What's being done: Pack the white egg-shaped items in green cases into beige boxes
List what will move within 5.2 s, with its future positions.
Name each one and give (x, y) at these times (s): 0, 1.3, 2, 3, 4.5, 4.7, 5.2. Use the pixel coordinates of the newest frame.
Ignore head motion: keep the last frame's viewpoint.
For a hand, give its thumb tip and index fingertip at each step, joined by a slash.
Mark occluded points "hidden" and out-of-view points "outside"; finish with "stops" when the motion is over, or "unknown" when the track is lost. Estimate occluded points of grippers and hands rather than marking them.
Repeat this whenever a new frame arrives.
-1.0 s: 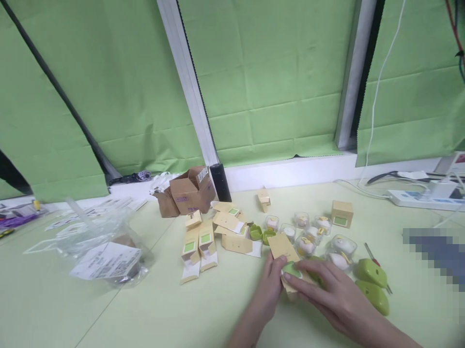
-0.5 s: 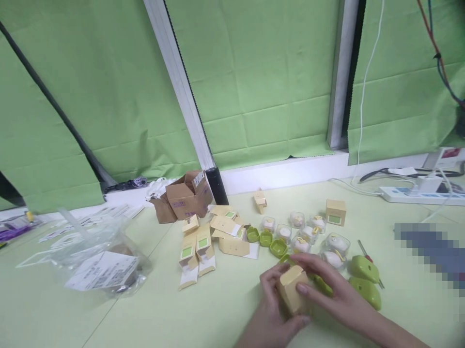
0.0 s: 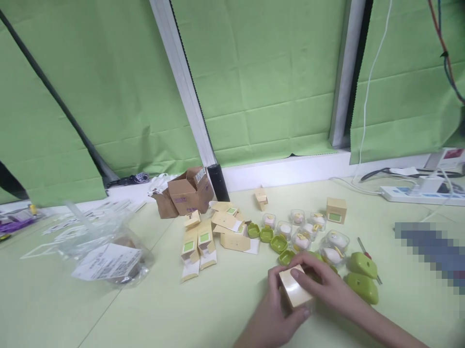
beige box with green label: (296, 288) (353, 213) stops
small green lid: (286, 258) (286, 258) (288, 284) (291, 286) (299, 261) (301, 265) (304, 271)
clear plastic cup: (269, 221) (270, 220) (268, 220) (265, 242) (266, 263) stops
white egg-shaped item: (269, 220) (271, 218) (269, 219) (313, 259) (316, 291) stops
small yellow loop: hidden hidden hidden (260, 245) (311, 249) (307, 265) (306, 270)
left hand: (305, 316)/(287, 270) (273, 227)/(273, 215) (270, 225)/(267, 212) (271, 254)/(265, 231) (286, 249)/(300, 251) (290, 252)/(306, 258) (291, 257)/(305, 266)
right hand: (292, 270)/(290, 273) (318, 224)/(315, 224) (293, 291)/(288, 294) (307, 245)/(304, 247) (310, 254)/(305, 247) (309, 266)/(303, 263) (310, 270)/(303, 274)

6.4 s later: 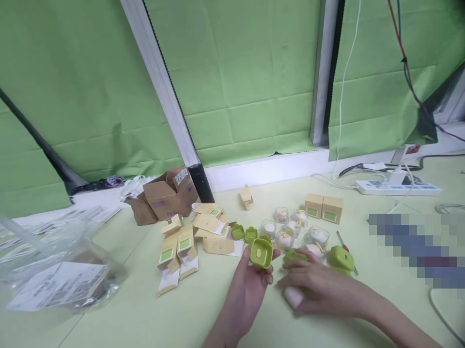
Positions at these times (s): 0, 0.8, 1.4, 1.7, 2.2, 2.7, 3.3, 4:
small green lid: (261, 252) (275, 277) (273, 282) (278, 278) (276, 288) (277, 287) (280, 279) (277, 266)
white egg-shaped item: (294, 297) (284, 279) (282, 284) (286, 288) (284, 286) (285, 282) (288, 271) (290, 266)
left hand: (248, 247)/(265, 246) (267, 258)/(288, 277) (272, 262)/(289, 279) (278, 266)/(289, 274) (278, 269)/(286, 287) (274, 262)/(295, 287) (269, 260)/(288, 270) (287, 271)/(280, 264)
right hand: (302, 309)/(282, 293) (288, 288)/(275, 271) (283, 293)/(268, 276) (286, 290)/(272, 284) (286, 295)/(274, 290) (284, 290)/(274, 276) (285, 273)/(279, 266) (286, 268)/(288, 259)

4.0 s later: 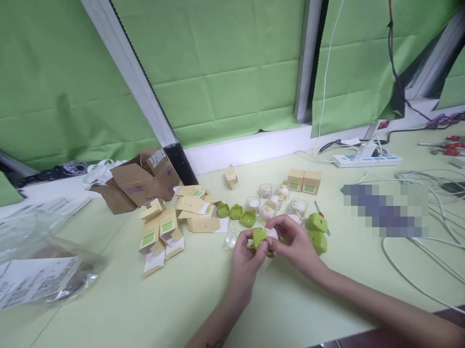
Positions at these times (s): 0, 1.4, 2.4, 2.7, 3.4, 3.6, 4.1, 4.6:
small green lid: (259, 238) (257, 249) hidden hidden hidden hidden hidden (257, 245)
white egg-shaped item: (271, 236) (266, 246) (273, 259) (274, 256) (269, 255) (267, 253) (268, 252) (253, 249)
left hand: (269, 241)/(263, 236) (268, 259)/(266, 241) (272, 267)/(273, 243) (270, 260)/(270, 248) (265, 263)/(268, 245) (265, 261)/(268, 243) (267, 254)/(269, 240) (259, 240)/(260, 233)
right hand: (267, 238)/(270, 230) (268, 255)/(257, 238) (274, 263)/(250, 253) (275, 266)/(252, 248) (275, 266)/(254, 249) (272, 263)/(252, 247) (271, 262)/(250, 245) (268, 256)/(257, 224)

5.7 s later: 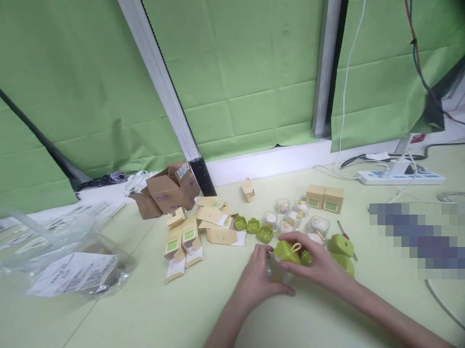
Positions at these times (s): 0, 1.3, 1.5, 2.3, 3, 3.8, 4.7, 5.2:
beige box with green label: (222, 236) (222, 236) (222, 236) (222, 236) (222, 236) (235, 237) (290, 281) (296, 284)
small green lid: (286, 252) (284, 267) (283, 269) (282, 270) (283, 271) (302, 241) (297, 234) (296, 248)
clear plastic cup: (275, 270) (277, 278) (277, 280) (276, 281) (283, 266) (292, 249) (291, 245) (290, 264)
white egg-shaped item: (281, 261) hidden hidden hidden hidden (293, 247) (291, 244) (289, 260)
small yellow loop: (296, 247) hidden hidden hidden (285, 271) hidden (308, 232) (307, 245)
left hand: (295, 296)/(274, 254) (291, 294)/(283, 259) (290, 295)/(282, 259) (293, 298)/(286, 260) (268, 281)/(267, 246) (229, 236)/(224, 231) (304, 307)/(281, 265) (300, 292)/(292, 262)
right hand: (284, 264)/(279, 241) (286, 280)/(269, 259) (287, 281)/(269, 260) (283, 282)/(269, 263) (286, 287)/(269, 261) (296, 231)/(283, 232) (302, 244)/(290, 225) (302, 261)/(286, 232)

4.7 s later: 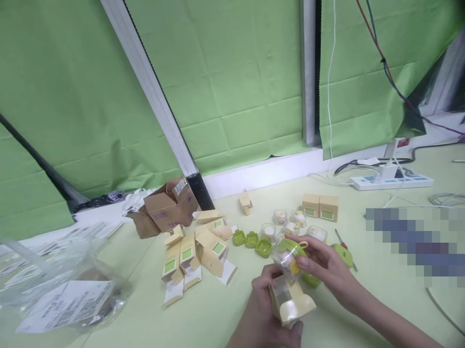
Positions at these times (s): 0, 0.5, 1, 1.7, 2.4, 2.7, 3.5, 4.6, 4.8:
beige box with green label: (290, 299) (296, 302) (286, 290) (275, 259) (297, 271) (301, 275) (288, 270) stops
small green lid: (292, 248) (292, 264) (301, 261) (314, 273) hidden hidden hidden hidden hidden
clear plastic cup: (286, 261) (286, 281) (290, 269) (299, 286) hidden hidden hidden hidden hidden
white egg-shaped item: (287, 259) (286, 277) (291, 267) (303, 282) hidden hidden hidden hidden hidden
small yellow loop: (302, 246) (302, 260) (307, 254) (326, 266) hidden hidden hidden hidden hidden
left hand: (307, 327)/(280, 282) (301, 311)/(291, 278) (299, 308)/(282, 270) (270, 283)/(279, 284) (274, 292)/(286, 296) (278, 297)/(292, 300) (286, 346)/(274, 250) (283, 291)/(277, 256) (284, 289)/(276, 256)
right hand: (297, 260)/(285, 239) (298, 277)/(282, 247) (298, 269)/(288, 246) (311, 279)/(301, 252) (306, 234)/(295, 233) (301, 241)/(292, 241) (294, 241)/(276, 248) (285, 255)/(283, 254) (285, 257)/(281, 254)

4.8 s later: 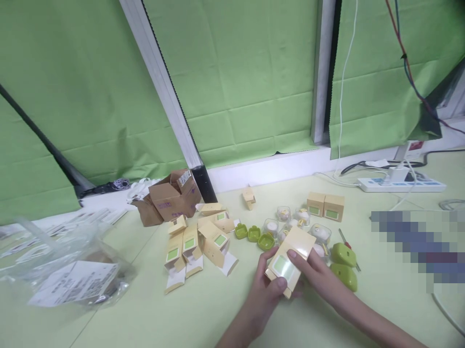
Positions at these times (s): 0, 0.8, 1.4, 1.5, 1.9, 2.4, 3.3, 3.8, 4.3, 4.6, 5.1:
beige box with green label: (289, 263) (288, 276) (288, 279) (289, 280) (309, 231) (355, 220) stops
beige box with open flaps: (215, 244) (215, 244) (215, 244) (215, 244) (215, 244) (218, 243) (216, 256) stops
small green lid: (266, 242) (266, 242) (266, 242) (266, 242) (266, 242) (266, 242) (265, 248) (253, 240) (247, 245) (251, 242) (267, 242)
clear plastic cup: hidden (286, 237) (286, 237) (286, 237) (286, 237) (286, 237) (286, 240) (285, 232) (276, 254) (280, 250) (280, 250)
white egg-shaped item: hidden (286, 236) (286, 236) (286, 236) (286, 236) (286, 236) (286, 238) (285, 228) (278, 247) (287, 231) (302, 234)
left hand: (287, 282)/(278, 250) (297, 306)/(277, 267) (296, 307)/(274, 256) (296, 307)/(275, 257) (248, 255)/(239, 233) (229, 246)/(229, 245) (271, 257)/(271, 257) (246, 234)/(249, 233) (245, 234)/(248, 236) (246, 233)/(252, 233) (260, 239)/(266, 239)
right hand: (288, 251)/(284, 249) (287, 272)/(280, 266) (282, 260)/(277, 257) (282, 261)/(278, 260) (313, 237)/(309, 216) (338, 215)/(336, 213) (283, 248)/(282, 243) (289, 219)/(277, 229) (268, 256)/(277, 246) (277, 232)/(279, 227) (281, 233)/(279, 231)

